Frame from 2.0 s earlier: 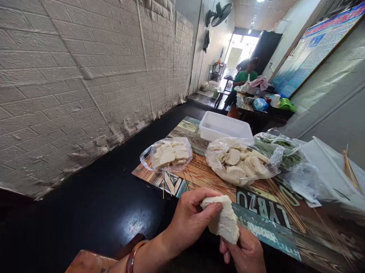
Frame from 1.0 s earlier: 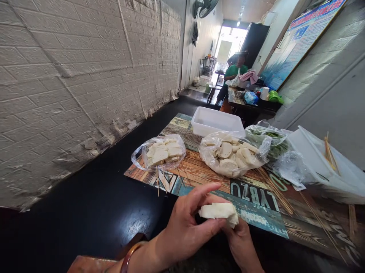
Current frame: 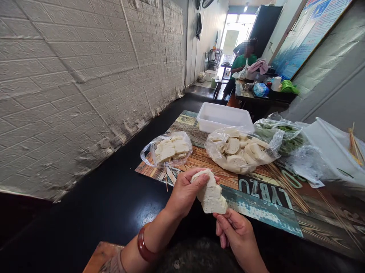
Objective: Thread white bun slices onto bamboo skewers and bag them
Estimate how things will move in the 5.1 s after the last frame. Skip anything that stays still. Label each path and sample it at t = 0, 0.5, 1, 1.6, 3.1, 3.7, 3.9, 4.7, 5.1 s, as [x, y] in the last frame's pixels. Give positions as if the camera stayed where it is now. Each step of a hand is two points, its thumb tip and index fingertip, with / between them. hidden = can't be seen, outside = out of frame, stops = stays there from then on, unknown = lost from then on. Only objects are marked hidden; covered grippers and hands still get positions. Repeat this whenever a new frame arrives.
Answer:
bamboo skewer with three bun slices: [210, 193] [209, 187] [205, 180] [201, 177] [159, 151] [156, 148] stops
left hand: [210, 174]/[213, 173] [205, 163]/[208, 159] [195, 162]/[207, 164] [205, 177]/[207, 172] [145, 150]/[149, 148] [154, 154]/[152, 149] unknown
right hand: [216, 214]/[214, 226] [216, 211]/[211, 215] [214, 200]/[208, 206] [209, 206]/[205, 208] [157, 170]/[156, 168] [161, 173]/[158, 170] [186, 171]/[181, 167] [279, 176]/[274, 173] [279, 175]/[279, 176]

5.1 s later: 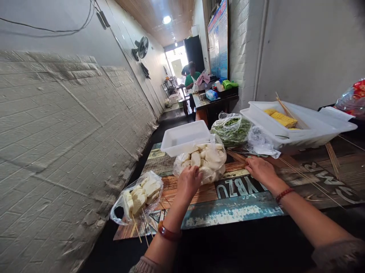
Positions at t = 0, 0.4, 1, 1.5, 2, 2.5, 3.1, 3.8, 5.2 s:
thin bamboo skewer: hidden hidden hidden hidden [244, 153] [238, 178] [201, 210] [200, 232] [191, 239]
half-round white bun slice: hidden hidden [179, 182] [185, 197] [185, 199] [188, 202] [189, 216] [177, 213] [167, 212]
left hand: [199, 172]/[201, 172] [200, 178]/[201, 171] [182, 185]/[180, 178] [186, 199]/[187, 194] [187, 200]/[187, 193] [189, 202]/[190, 196] [192, 218]/[190, 207] [176, 209]/[175, 200] [165, 210]/[168, 202]

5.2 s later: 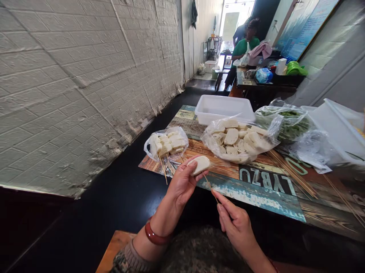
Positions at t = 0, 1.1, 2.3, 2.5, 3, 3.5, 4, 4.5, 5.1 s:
thin bamboo skewer: [214, 195] [215, 197] [219, 199] [219, 200] [219, 200] [235, 195] [246, 187] [246, 188] [239, 197]
half-round white bun slice: [199, 165] [203, 172] [209, 181] [210, 182] [213, 185] [226, 173] [232, 168] [233, 168] [229, 180]
half-round white bun slice: hidden hidden hidden hidden hidden [235, 132] [237, 131] [236, 134] [223, 148]
left hand: [199, 161]/[200, 157] [204, 171]/[205, 161] [209, 176]/[211, 170] [210, 177]/[213, 171] [213, 178]/[215, 175] [210, 158]/[212, 154] [229, 134]/[235, 127] [229, 135]/[238, 127] [218, 147]/[217, 144]
right hand: [219, 205]/[210, 190] [218, 207]/[210, 199] [219, 205]/[211, 203] [219, 205]/[211, 205] [219, 202]/[211, 202] [231, 183]/[222, 187] [240, 177]/[228, 181] [243, 177]/[228, 180] [238, 189]/[224, 193]

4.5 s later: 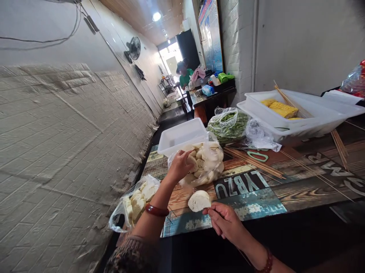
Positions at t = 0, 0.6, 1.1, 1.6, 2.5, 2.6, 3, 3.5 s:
thin bamboo skewer: [218, 216] [214, 233] [206, 250] [203, 252] [201, 248] [201, 248] [201, 244] [205, 249]
half-round white bun slice: [200, 201] [200, 216] [193, 228] [189, 230] [189, 228] [189, 228] [192, 229] [197, 234]
half-round white bun slice: [192, 164] [173, 193] [162, 208] [158, 212] [162, 217] [163, 217] [162, 222] [158, 234]
left hand: [190, 165]/[194, 154] [174, 190]/[175, 185] [165, 204]/[170, 197] [163, 207]/[167, 201] [167, 214]/[170, 203] [168, 214]/[171, 203] [157, 215]/[169, 201] [166, 227]/[174, 214]
right hand: [208, 208]/[203, 216] [207, 225]/[203, 233] [198, 242]/[198, 249] [193, 245]/[194, 250] [193, 242]/[194, 248] [193, 241]/[194, 247] [197, 242]/[198, 250] [201, 248]/[202, 258]

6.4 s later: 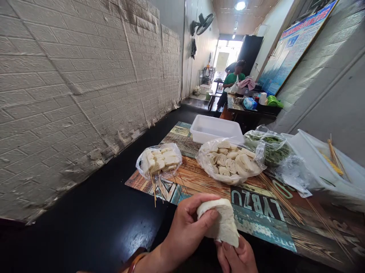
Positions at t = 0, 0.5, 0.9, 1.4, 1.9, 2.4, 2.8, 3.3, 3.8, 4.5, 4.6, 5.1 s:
thin bamboo skewer: [224, 244] [223, 246] [221, 242] [218, 225] [223, 223] [236, 212] [233, 211] [236, 211] [235, 210] [232, 222] [230, 223] [221, 233]
half-round white bun slice: [227, 231] [227, 234] [224, 228] [215, 211] [221, 210] [230, 202] [229, 201] [231, 200] [230, 199] [227, 211] [226, 213] [216, 222]
half-round white bun slice: [217, 210] [217, 212] [215, 209] [211, 193] [219, 194] [225, 188] [222, 187] [225, 185] [225, 185] [221, 195] [219, 196] [210, 204]
small white bun slice: hidden hidden hidden hidden hidden hidden hidden hidden [211, 154] [201, 181] [201, 182] [190, 182]
left hand: [218, 211]/[220, 201] [216, 208]/[221, 204] [216, 203]/[219, 201] [211, 188]/[213, 185] [220, 189]/[220, 189] [219, 163]/[219, 162] [218, 154]/[221, 149] [215, 157]/[218, 158] [214, 156]/[213, 153] [204, 186]/[202, 171] [204, 184]/[203, 172] [199, 185]/[196, 183]
right hand: [222, 238]/[216, 252] [221, 240]/[212, 250] [219, 232]/[210, 242] [218, 222]/[209, 226] [223, 217]/[213, 223] [236, 207]/[225, 212] [236, 206]/[223, 208] [238, 206]/[224, 206] [238, 206]/[223, 207] [231, 218]/[222, 223] [230, 220]/[221, 228] [220, 229]/[213, 238]

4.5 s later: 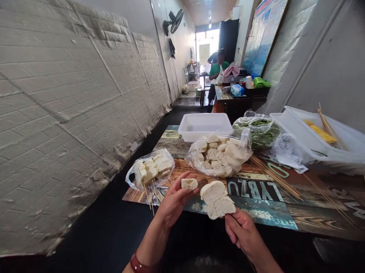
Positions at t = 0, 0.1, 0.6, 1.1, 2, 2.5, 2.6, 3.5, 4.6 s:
thin bamboo skewer: [226, 217] [224, 219] [216, 230] [214, 229] [207, 232] [205, 236] [204, 235] [203, 232] [201, 230]
half-round white bun slice: [221, 207] [219, 210] [210, 221] [209, 219] [203, 222] [201, 225] [199, 225] [199, 223] [198, 218]
half-round white bun slice: [213, 192] [211, 194] [202, 203] [201, 203] [196, 204] [193, 208] [192, 207] [192, 205] [193, 202]
small white bun slice: [189, 184] [189, 185] [177, 188] [179, 187] [180, 187] [179, 186] [179, 187] [176, 188] [182, 190]
left hand: [192, 188]/[190, 173] [190, 187]/[190, 173] [184, 189]/[184, 186] [181, 190]/[183, 185] [176, 189]/[177, 178] [175, 184]/[176, 179] [174, 185]/[177, 180] [174, 189]/[175, 182] [180, 190]/[180, 186]
right hand: [224, 213]/[218, 220] [222, 216]/[217, 224] [212, 227]/[210, 237] [210, 227]/[209, 236] [205, 229]/[201, 236] [203, 234]/[200, 241] [202, 233]/[199, 240] [200, 231]/[198, 238] [197, 226]/[196, 233]

